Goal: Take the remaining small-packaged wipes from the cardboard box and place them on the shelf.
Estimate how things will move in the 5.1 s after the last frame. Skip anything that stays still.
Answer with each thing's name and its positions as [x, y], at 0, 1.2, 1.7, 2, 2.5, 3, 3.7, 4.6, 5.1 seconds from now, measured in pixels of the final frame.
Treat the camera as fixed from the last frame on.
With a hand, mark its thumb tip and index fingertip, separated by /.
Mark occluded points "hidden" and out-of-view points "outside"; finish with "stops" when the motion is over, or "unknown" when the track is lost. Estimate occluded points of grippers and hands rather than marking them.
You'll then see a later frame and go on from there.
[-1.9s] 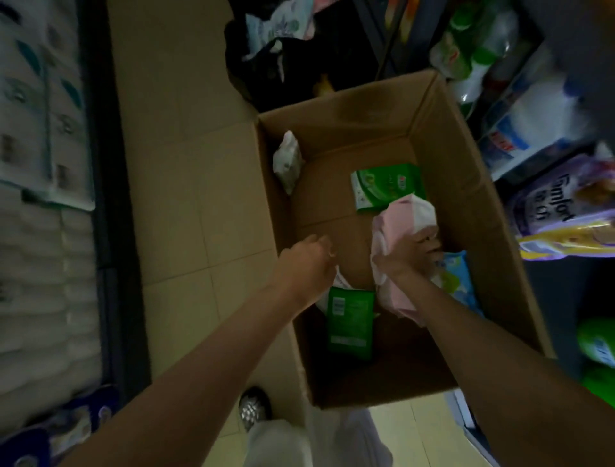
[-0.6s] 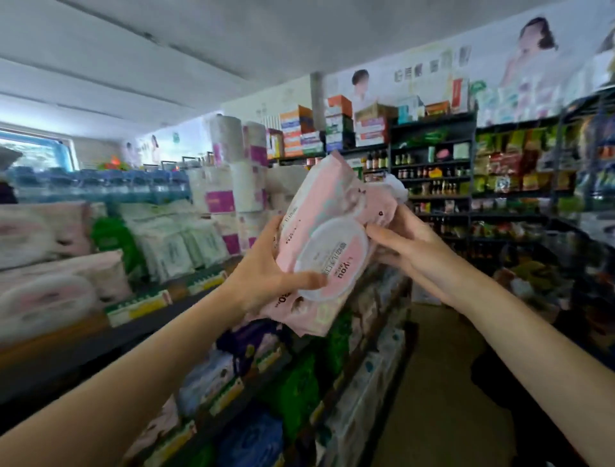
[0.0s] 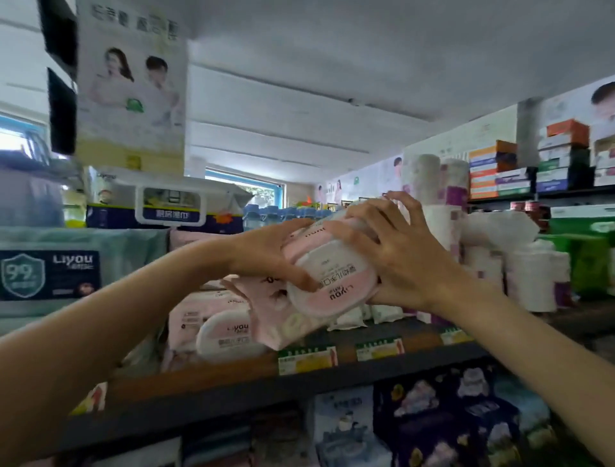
large pink baby wipes pack: [312, 279] [295, 168] [239, 265] [240, 267] stops
left hand: [318, 283]/[329, 230] [291, 218]/[305, 172] [192, 230]/[192, 193] [194, 266]/[194, 218] outside/[443, 435] unknown
right hand: [341, 292]/[331, 220] [319, 147]/[314, 176] [209, 296]/[189, 221] [205, 287]/[204, 226] outside unknown

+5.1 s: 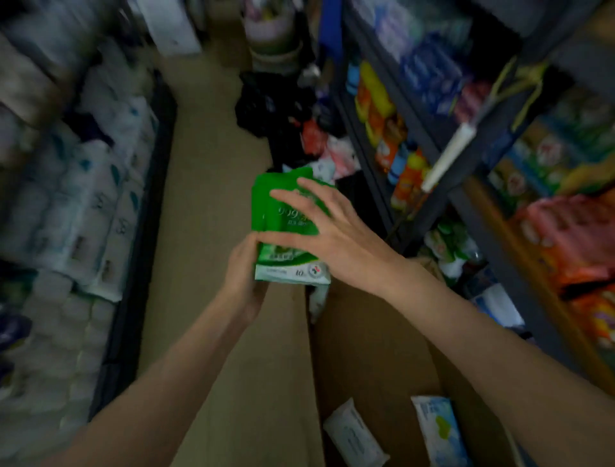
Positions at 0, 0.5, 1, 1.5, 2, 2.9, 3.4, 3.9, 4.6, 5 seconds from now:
small white wipes pack: [355, 435] [355, 435] [355, 435] [355, 435] [355, 435] [355, 435] [355, 435] [367, 455] [333, 313] outside
small blue and white wipes pack: [440, 431] [440, 431] [440, 431] [440, 431] [440, 431] [440, 431] [440, 431] [432, 438] [402, 302] outside

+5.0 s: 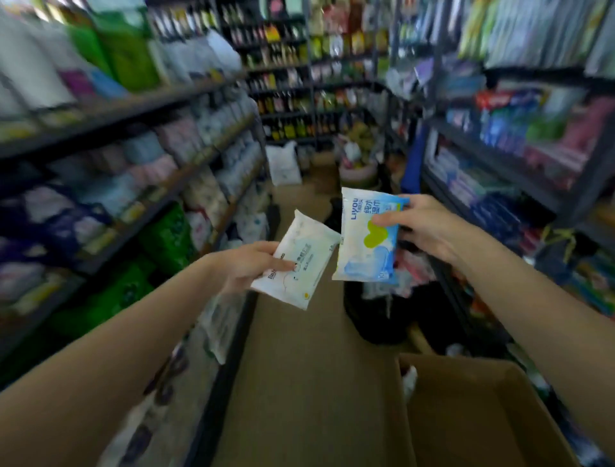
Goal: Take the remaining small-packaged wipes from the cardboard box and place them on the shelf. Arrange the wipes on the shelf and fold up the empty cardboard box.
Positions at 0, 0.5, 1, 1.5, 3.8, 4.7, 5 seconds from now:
small white wipes pack: [299, 260] outside outside outside hidden hidden hidden
small blue and white wipes pack: [370, 236] outside outside outside hidden hidden hidden
small white baby wipes pack: [409, 381] hidden hidden hidden [407, 378] [420, 389] [419, 393]
left hand: [294, 268]/[306, 263] outside outside outside [391, 358]/[399, 353] [405, 366]/[412, 362] [417, 371]/[422, 368]
right hand: [372, 226]/[371, 213] outside outside outside [417, 385]/[408, 371] [428, 410]/[427, 393] [408, 409]/[430, 396]

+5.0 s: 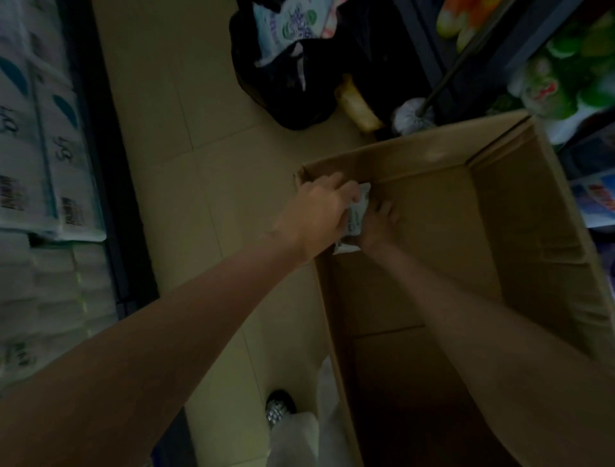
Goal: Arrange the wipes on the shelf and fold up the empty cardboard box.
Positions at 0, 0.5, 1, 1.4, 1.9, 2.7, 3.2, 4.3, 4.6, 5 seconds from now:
small white baby wipes pack: [353, 219] [373, 216] hidden hidden hidden hidden hidden hidden hidden hidden
left hand: [340, 207]/[351, 193] [317, 162]/[310, 167] unknown
right hand: [341, 239]/[370, 206] [388, 242]/[362, 215] unknown

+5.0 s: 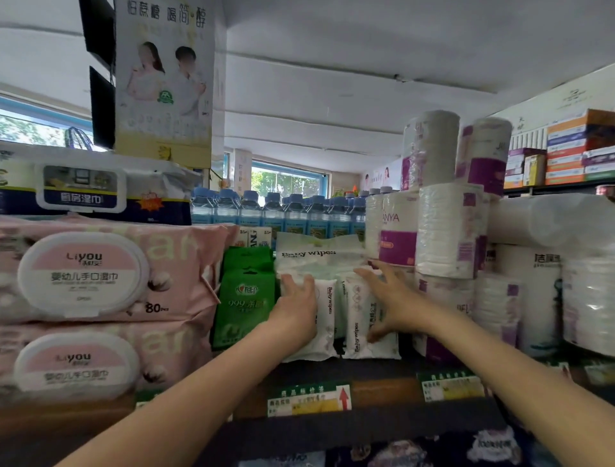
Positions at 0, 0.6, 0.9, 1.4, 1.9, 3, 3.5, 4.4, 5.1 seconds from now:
left hand: [304, 323]/[307, 271] [334, 325]/[329, 260] [349, 331]/[353, 257] [321, 325]/[321, 262] [312, 329]/[317, 268] [272, 277]/[277, 257] [250, 301]/[254, 258] [248, 263]/[257, 237] [255, 299]/[253, 260]
right hand: [363, 340]/[352, 266] [350, 343]/[372, 260] [354, 340]/[369, 256] [348, 338]/[357, 260] [352, 336]/[334, 262] [305, 342]/[285, 261] [258, 346]/[259, 270] [256, 306]/[259, 258] [252, 298]/[257, 249]

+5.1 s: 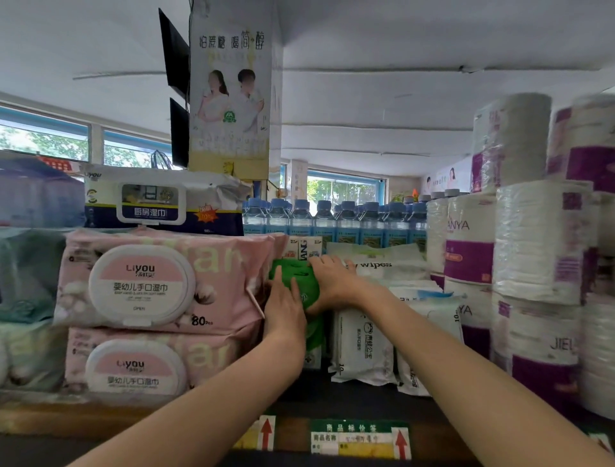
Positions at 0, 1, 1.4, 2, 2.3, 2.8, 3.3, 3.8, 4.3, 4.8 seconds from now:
small green wipes pack: [296, 306] [301, 304] [301, 305] [294, 304] [294, 304] [294, 304] [294, 301] [273, 314] hidden hidden
small green wipes pack: [296, 306] [301, 304] [301, 305] [294, 304] [294, 304] [294, 304] [294, 301] [273, 314] hidden hidden
white and navy kitchen wipes pack: [161, 202] [161, 202] [161, 202] [161, 202] [161, 202] [161, 202] [161, 202] [161, 202] [185, 205] [170, 204]
left hand: [303, 313]/[301, 271] [309, 302]/[303, 258] [302, 295]/[299, 251] [344, 316]/[356, 260] [375, 362]/[392, 276] [363, 363]/[383, 279] [313, 330]/[305, 300] [209, 198]/[220, 190] [46, 212]/[93, 176] [56, 222]/[102, 189]
right hand: [300, 312]/[306, 260] [306, 260]/[308, 254] [328, 244]/[320, 244] [369, 277]/[361, 241] [439, 376]/[407, 284] [421, 374]/[402, 276] [317, 304]/[307, 288] [279, 192]/[260, 193] [175, 200]/[194, 159] [172, 208]/[176, 172]

